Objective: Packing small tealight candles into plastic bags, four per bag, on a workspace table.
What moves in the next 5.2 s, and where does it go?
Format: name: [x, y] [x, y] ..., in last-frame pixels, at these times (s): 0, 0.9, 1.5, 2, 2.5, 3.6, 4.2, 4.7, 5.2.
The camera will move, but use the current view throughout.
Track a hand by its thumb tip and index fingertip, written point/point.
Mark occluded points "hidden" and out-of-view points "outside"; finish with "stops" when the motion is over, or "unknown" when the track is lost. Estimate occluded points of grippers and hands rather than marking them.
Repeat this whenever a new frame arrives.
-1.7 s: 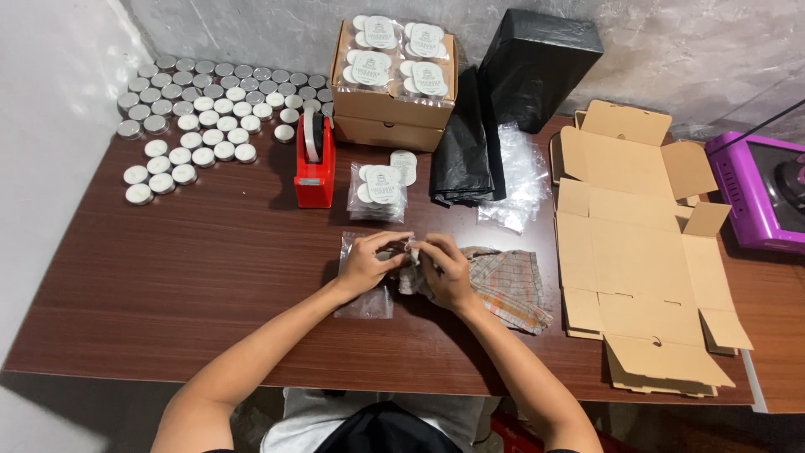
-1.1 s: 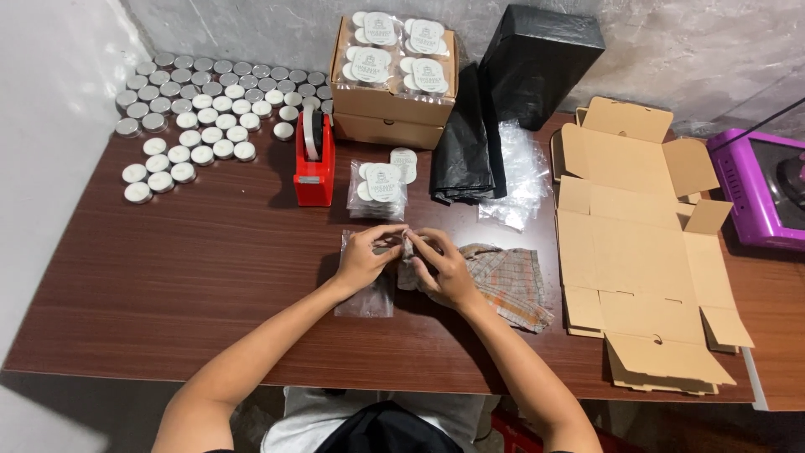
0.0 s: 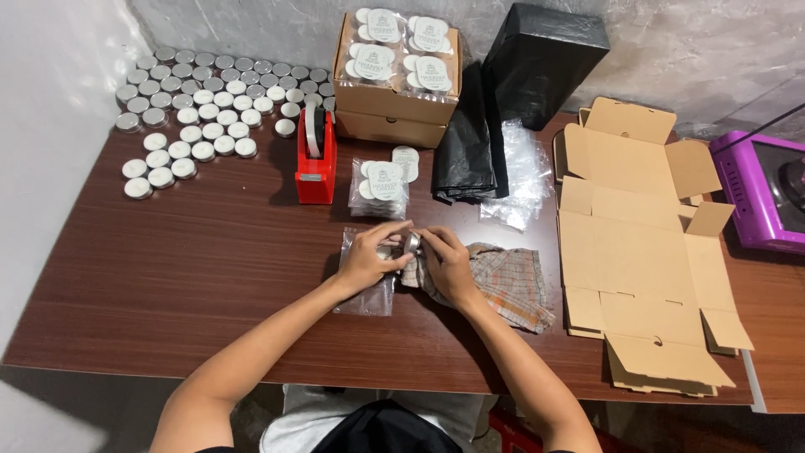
left hand: [414, 261]/[411, 223] [410, 247]/[408, 226] [411, 250]/[408, 228] [410, 249]/[407, 227] [410, 249]/[408, 228] [410, 243]/[412, 224] [414, 252]/[414, 229] [415, 248]/[413, 225] [411, 246]/[412, 217]
right hand: [424, 237]/[416, 230] [411, 253]/[415, 243] [415, 245]/[415, 231] stops

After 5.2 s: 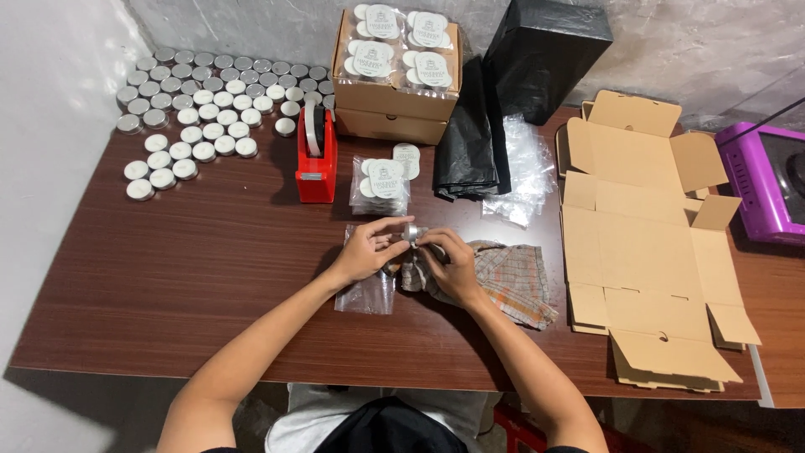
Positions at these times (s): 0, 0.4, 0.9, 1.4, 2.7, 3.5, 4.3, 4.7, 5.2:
left hand: [412, 243]/[413, 214] [413, 254]/[412, 227] stops
right hand: [421, 242]/[417, 242] [425, 238]/[426, 233] [423, 240]/[412, 235] [421, 237]/[412, 227] [423, 242]/[415, 234] [424, 237]/[421, 230] [428, 233]/[416, 227] [431, 236]/[416, 236] [430, 235]/[416, 234]

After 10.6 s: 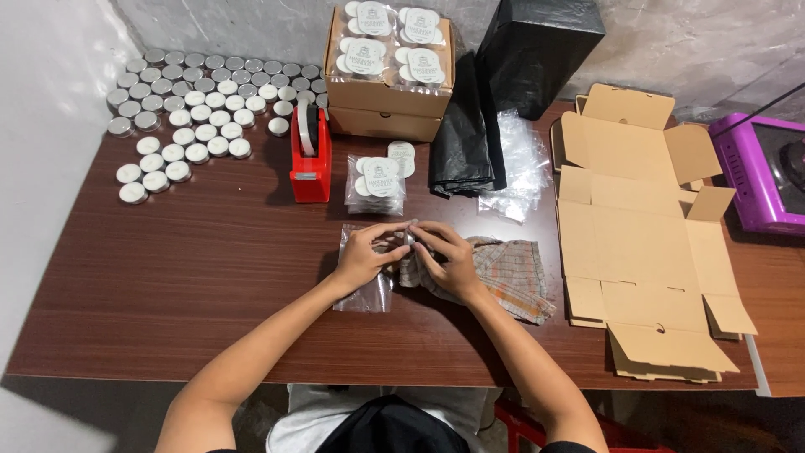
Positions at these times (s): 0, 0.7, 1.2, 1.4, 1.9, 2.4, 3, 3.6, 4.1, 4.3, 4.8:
white tealight candle in metal cup: [407, 238] [405, 231] [410, 241] [412, 242] [409, 237] [401, 248] [395, 264] [385, 286] stops
left hand: [411, 248]/[409, 225] [408, 237]/[408, 218] [413, 252]/[410, 228] [410, 254]/[408, 231] [411, 248]/[408, 225] [391, 222]/[392, 204] [391, 283]/[393, 234] [348, 311]/[343, 304] [345, 302]/[334, 302] [346, 301]/[337, 300] [347, 299]/[345, 296]
right hand: [415, 239]/[409, 226] [414, 242]/[407, 244] [418, 233]/[413, 227] [419, 233]/[415, 228] [417, 233]/[411, 227] [404, 264]/[398, 255] [400, 270]/[397, 266] [389, 294]/[388, 284] stops

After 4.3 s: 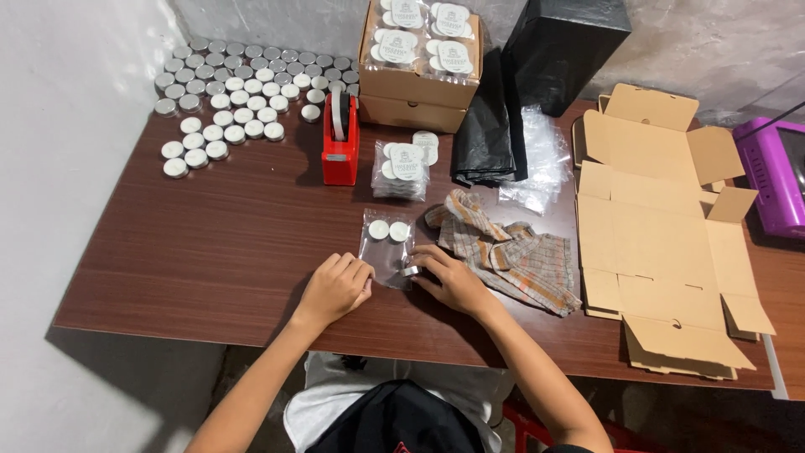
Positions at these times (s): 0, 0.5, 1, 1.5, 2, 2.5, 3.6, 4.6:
white tealight candle in metal cup: [410, 269] [413, 267] [411, 270] [394, 278] [391, 262] [389, 248] stops
white tealight candle in metal cup: [274, 131] [274, 131] [274, 131] [274, 131] [274, 131] [274, 131] [276, 132] [288, 149]
left hand: [370, 279]/[362, 278] [372, 276]/[370, 274] [380, 281]/[376, 279] [383, 276]/[382, 274] [385, 276]/[384, 274] [378, 276]/[378, 274] [273, 153]/[277, 137] [290, 153]/[290, 138]
right hand: [414, 277]/[410, 266] [414, 274]/[412, 262] [415, 275]/[413, 264] [402, 284]/[399, 278] [400, 276]/[397, 270] [387, 289]/[394, 278] [387, 302]/[381, 259] [452, 212]/[446, 207]

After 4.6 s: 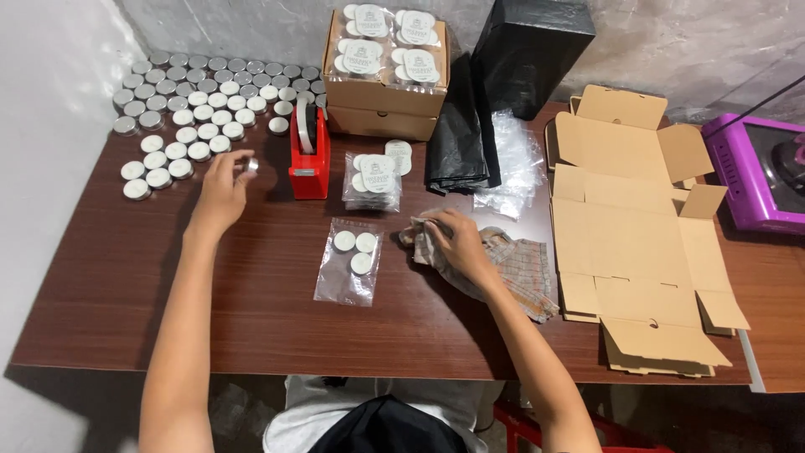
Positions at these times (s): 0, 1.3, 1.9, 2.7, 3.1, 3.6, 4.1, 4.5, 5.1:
white tealight candle in metal cup: [252, 166] [402, 227] [400, 226] [398, 226] [401, 228] stops
left hand: [252, 170]/[251, 155] [402, 234]/[397, 214] [402, 233]/[400, 214] [398, 231]/[397, 210] [402, 231]/[401, 214] [408, 243]/[405, 228] stops
right hand: [423, 223]/[417, 218] [410, 224]/[402, 214] [406, 234]/[402, 227] [403, 239]/[401, 236] [408, 232]/[407, 225] [414, 227]/[411, 224] [410, 231]/[403, 225] [410, 233]/[403, 228] [410, 231]/[397, 229]

